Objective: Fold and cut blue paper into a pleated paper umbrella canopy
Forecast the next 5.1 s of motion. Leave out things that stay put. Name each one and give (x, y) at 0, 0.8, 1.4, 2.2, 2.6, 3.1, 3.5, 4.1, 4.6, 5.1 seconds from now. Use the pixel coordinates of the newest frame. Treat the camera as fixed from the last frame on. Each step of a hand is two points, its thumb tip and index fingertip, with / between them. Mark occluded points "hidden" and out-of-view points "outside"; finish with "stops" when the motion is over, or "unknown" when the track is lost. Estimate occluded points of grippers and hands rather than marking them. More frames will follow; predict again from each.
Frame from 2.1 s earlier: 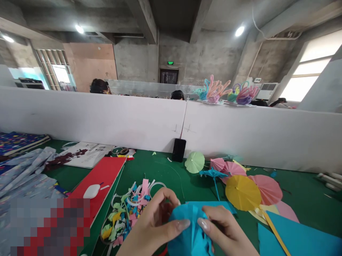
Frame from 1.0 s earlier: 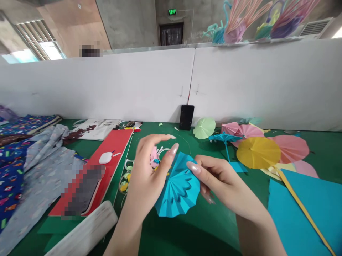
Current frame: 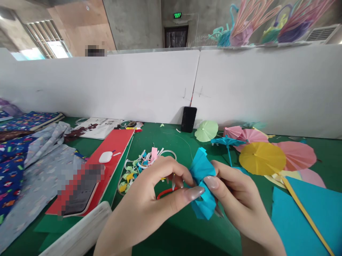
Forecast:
blue pleated paper canopy: (203, 183) (201, 199) (197, 197) (187, 172) (182, 170) (175, 176) (177, 182) (186, 170) (194, 185) (199, 196)
left hand: (198, 186)/(191, 194) (194, 192)/(190, 201) (187, 190)/(186, 198) (174, 158)/(173, 170) (166, 146)/(176, 147) (168, 150)/(165, 146) (168, 150)/(165, 146) (179, 170)/(176, 186) (186, 182)/(181, 194) (192, 192)/(195, 197)
right hand: (202, 174)/(213, 199) (198, 181)/(213, 202) (197, 180)/(207, 199) (194, 170)/(199, 195) (189, 176)/(190, 193) (206, 178)/(202, 206) (191, 190)/(195, 211) (192, 171)/(199, 199) (199, 174)/(205, 203) (196, 176)/(210, 203)

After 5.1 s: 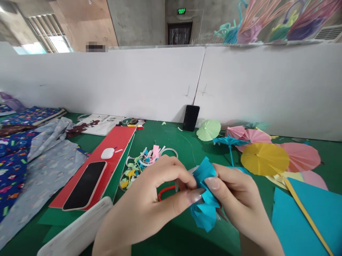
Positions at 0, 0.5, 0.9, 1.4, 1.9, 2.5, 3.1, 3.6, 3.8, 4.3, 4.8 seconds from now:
blue pleated paper canopy: (205, 194) (207, 197) (204, 198) (199, 195) (202, 198) (195, 182) (188, 174) (181, 177) (177, 173) (178, 173) (181, 187)
left hand: (197, 190)/(201, 195) (197, 191)/(204, 199) (196, 191)/(197, 199) (189, 187)/(186, 196) (194, 193)/(190, 203) (176, 143)/(192, 150) (187, 158)/(182, 139) (181, 150)/(176, 137) (176, 145)/(171, 135) (174, 156)/(170, 155) (190, 172)/(179, 170)
right hand: (202, 174)/(215, 201) (201, 180)/(219, 203) (199, 181)/(212, 205) (192, 179)/(217, 202) (194, 179)/(216, 202) (207, 158)/(209, 181) (215, 154)/(218, 184) (197, 171)/(209, 187) (196, 168)/(202, 183) (195, 162)/(202, 179) (197, 169)/(203, 185)

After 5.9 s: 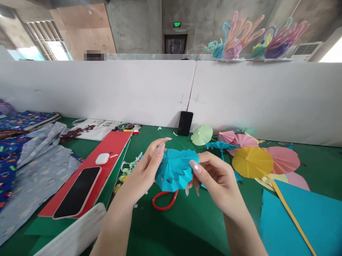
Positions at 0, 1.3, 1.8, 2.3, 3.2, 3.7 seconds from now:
blue pleated paper canopy: (176, 170) (174, 169) (174, 168) (175, 171) (185, 181) (184, 182)
left hand: (166, 143)/(170, 140) (174, 151)/(159, 131) (172, 151)/(157, 130) (181, 167)/(171, 141) (192, 175)/(183, 147) (190, 173)/(182, 149)
right hand: (190, 164)/(190, 173) (189, 159)/(190, 172) (188, 158)/(194, 177) (189, 162)/(194, 182) (192, 171)/(197, 188) (191, 170)/(195, 186)

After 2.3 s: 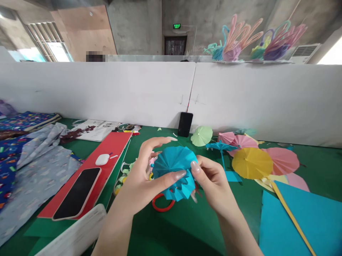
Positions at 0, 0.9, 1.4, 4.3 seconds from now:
blue pleated paper canopy: (175, 172) (185, 182) (184, 183) (192, 177)
left hand: (181, 168)/(171, 142) (192, 176)/(183, 148) (190, 174)/(182, 150) unknown
right hand: (189, 163)/(194, 183) (192, 172)/(197, 189) (191, 171)/(195, 187) (212, 161)/(216, 183)

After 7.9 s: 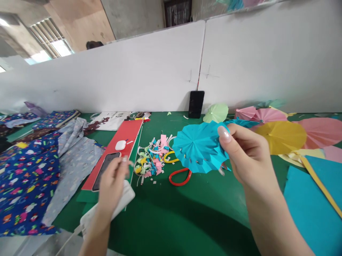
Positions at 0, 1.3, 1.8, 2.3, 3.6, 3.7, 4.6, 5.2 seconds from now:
blue pleated paper canopy: (201, 147) (188, 142) (195, 134) (208, 138) (206, 151) (204, 150) (205, 150) (195, 139)
right hand: (219, 131)/(226, 153) (203, 135)/(213, 161) (215, 128)/(224, 159) (220, 133)/(226, 164) (202, 141)/(215, 160) (204, 139)/(221, 161) (203, 137)/(222, 162) (220, 131)/(217, 161)

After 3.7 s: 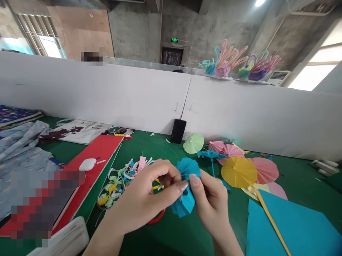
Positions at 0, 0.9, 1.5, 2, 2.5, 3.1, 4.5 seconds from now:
blue pleated paper canopy: (185, 186) (186, 187) (178, 173) (180, 171) (180, 170) (187, 177) (186, 185)
left hand: (185, 181)/(177, 193) (183, 181)/(174, 191) (175, 155)/(167, 138) (170, 153)/(162, 138) (170, 165)/(165, 163) (185, 179)/(170, 180) (186, 184)/(170, 176)
right hand: (186, 174)/(199, 199) (186, 173)/(200, 200) (200, 169)/(196, 198) (192, 172)/(196, 199) (195, 174)/(198, 201) (195, 180)/(198, 205) (186, 179)/(194, 194)

